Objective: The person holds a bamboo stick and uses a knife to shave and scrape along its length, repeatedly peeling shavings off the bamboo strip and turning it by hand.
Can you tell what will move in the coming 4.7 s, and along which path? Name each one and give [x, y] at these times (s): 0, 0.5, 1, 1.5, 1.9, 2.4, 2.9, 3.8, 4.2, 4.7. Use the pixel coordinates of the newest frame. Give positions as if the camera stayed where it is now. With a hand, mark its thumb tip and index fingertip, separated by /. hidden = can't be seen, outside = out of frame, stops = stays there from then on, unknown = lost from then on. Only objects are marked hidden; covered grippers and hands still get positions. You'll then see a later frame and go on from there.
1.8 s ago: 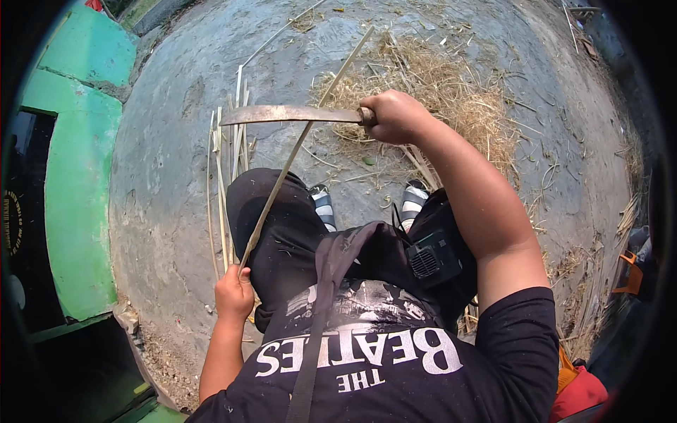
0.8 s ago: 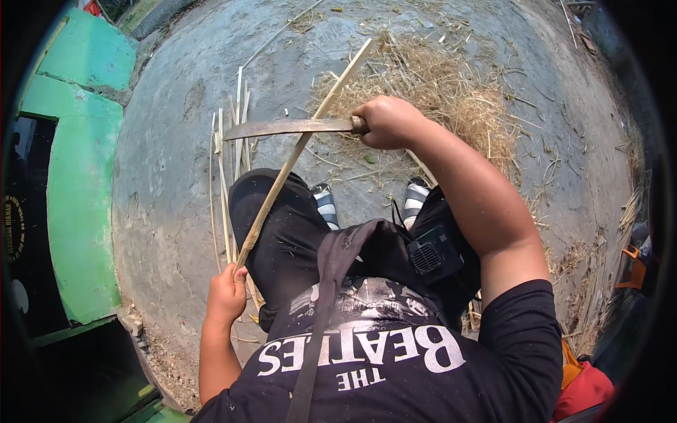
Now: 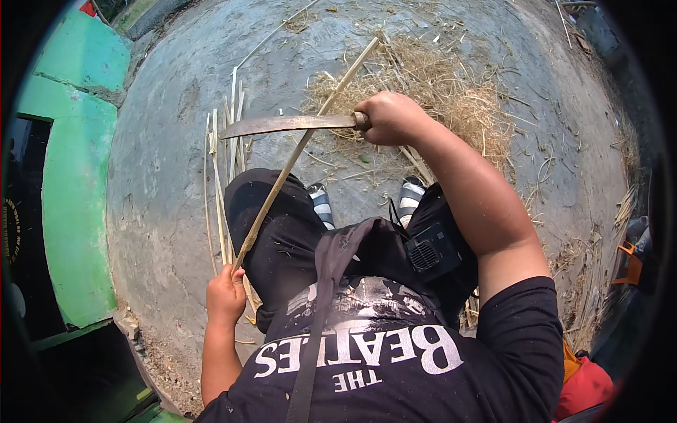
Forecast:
long knife with wooden handle: [296, 123] [343, 70] [318, 85] [299, 129] [307, 110] [321, 89] [414, 14] [343, 54] [286, 116] [286, 133]
long bamboo strip: [295, 153] [304, 150] [304, 145] [305, 160] [307, 149] [307, 145] [299, 135] [301, 143] [292, 131] [310, 146]
left hand: [243, 266]/[237, 273] [242, 261]/[235, 266] [244, 264]/[237, 267] [239, 265]/[233, 268] [241, 266]/[235, 268] [243, 262]/[238, 267] [243, 263]/[241, 276] [243, 269]/[248, 288] [248, 264]/[251, 281] [258, 249]/[250, 262]
right hand: [374, 126]/[371, 120] [391, 110]/[388, 105] [381, 117]/[378, 111] [373, 128]/[371, 121] [381, 118]/[378, 112] [394, 105]/[391, 99] [420, 63]/[429, 67] [392, 95]/[393, 85] [360, 128]/[358, 117] [358, 147]/[355, 135]

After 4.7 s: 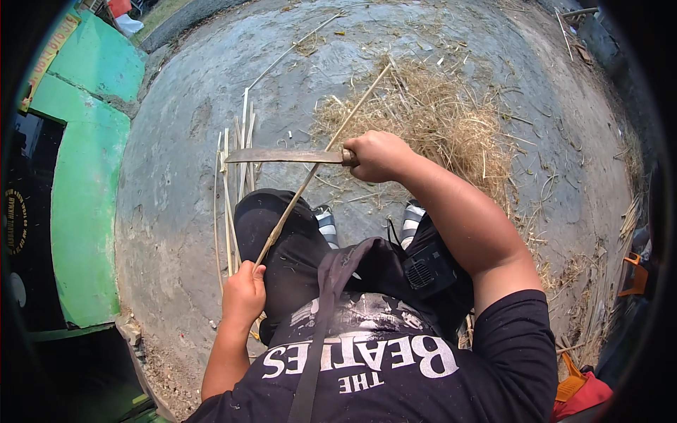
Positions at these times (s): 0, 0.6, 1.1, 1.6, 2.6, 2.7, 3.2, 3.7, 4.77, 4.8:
long knife with wooden handle: [291, 155] [312, 111] [289, 162] [292, 153] [303, 152] [304, 153] [300, 151] [300, 153] [295, 154] [294, 154]
long bamboo strip: [314, 168] [306, 155] [312, 160] [310, 156] [315, 144] stops
right hand: [359, 169]/[357, 158] [367, 147]/[363, 140] [361, 169]/[355, 164] [360, 160]/[354, 156] [357, 157]/[366, 143] [361, 157]/[367, 143] [369, 158]/[366, 149] [371, 157]/[370, 146] [365, 162]/[363, 151] [365, 162]/[363, 151]

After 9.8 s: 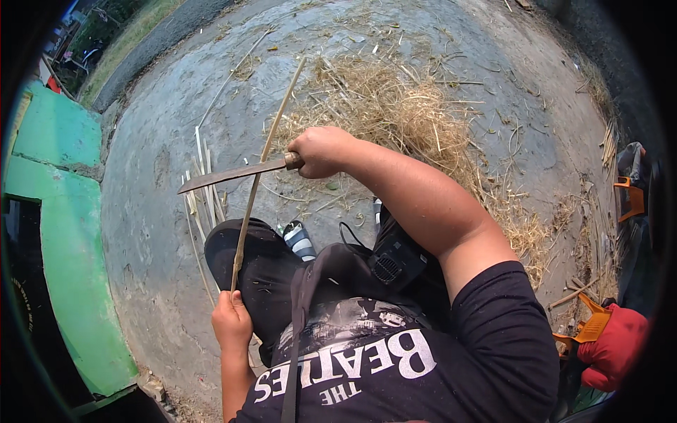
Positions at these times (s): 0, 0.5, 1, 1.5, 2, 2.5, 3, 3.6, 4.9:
long knife with wooden handle: [239, 172] [245, 159] [242, 163] [246, 155] [242, 168] [241, 150] [241, 165] [255, 140] [278, 118]
long bamboo strip: [258, 174] [259, 178] [256, 177] [253, 172] [262, 171] [258, 167] [258, 169] [255, 180] [261, 206]
left hand: [235, 289]/[234, 303] [239, 291]/[237, 300] [237, 293]/[236, 304] [236, 291]/[235, 303] [235, 292]/[234, 304] [232, 290]/[231, 304] [232, 289]/[229, 305] [232, 291]/[231, 305] [223, 318]/[221, 327]
right hand: [308, 170]/[301, 162] [311, 164]/[306, 156] [311, 167]/[305, 162] [311, 153]/[307, 150] [312, 163]/[306, 156] [311, 147]/[306, 141] [308, 154]/[302, 149] [320, 147]/[311, 145] [336, 129]/[330, 124]

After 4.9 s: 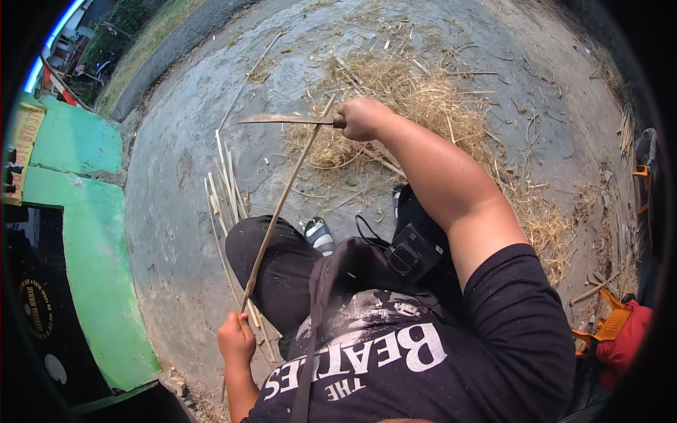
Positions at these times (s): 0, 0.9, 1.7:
long knife with wooden handle: [292, 119] [286, 107] [282, 57]
long bamboo strip: [280, 204] [272, 199] [276, 183]
right hand: [348, 127]/[342, 122] [348, 132]/[340, 128] [330, 96]/[333, 92]

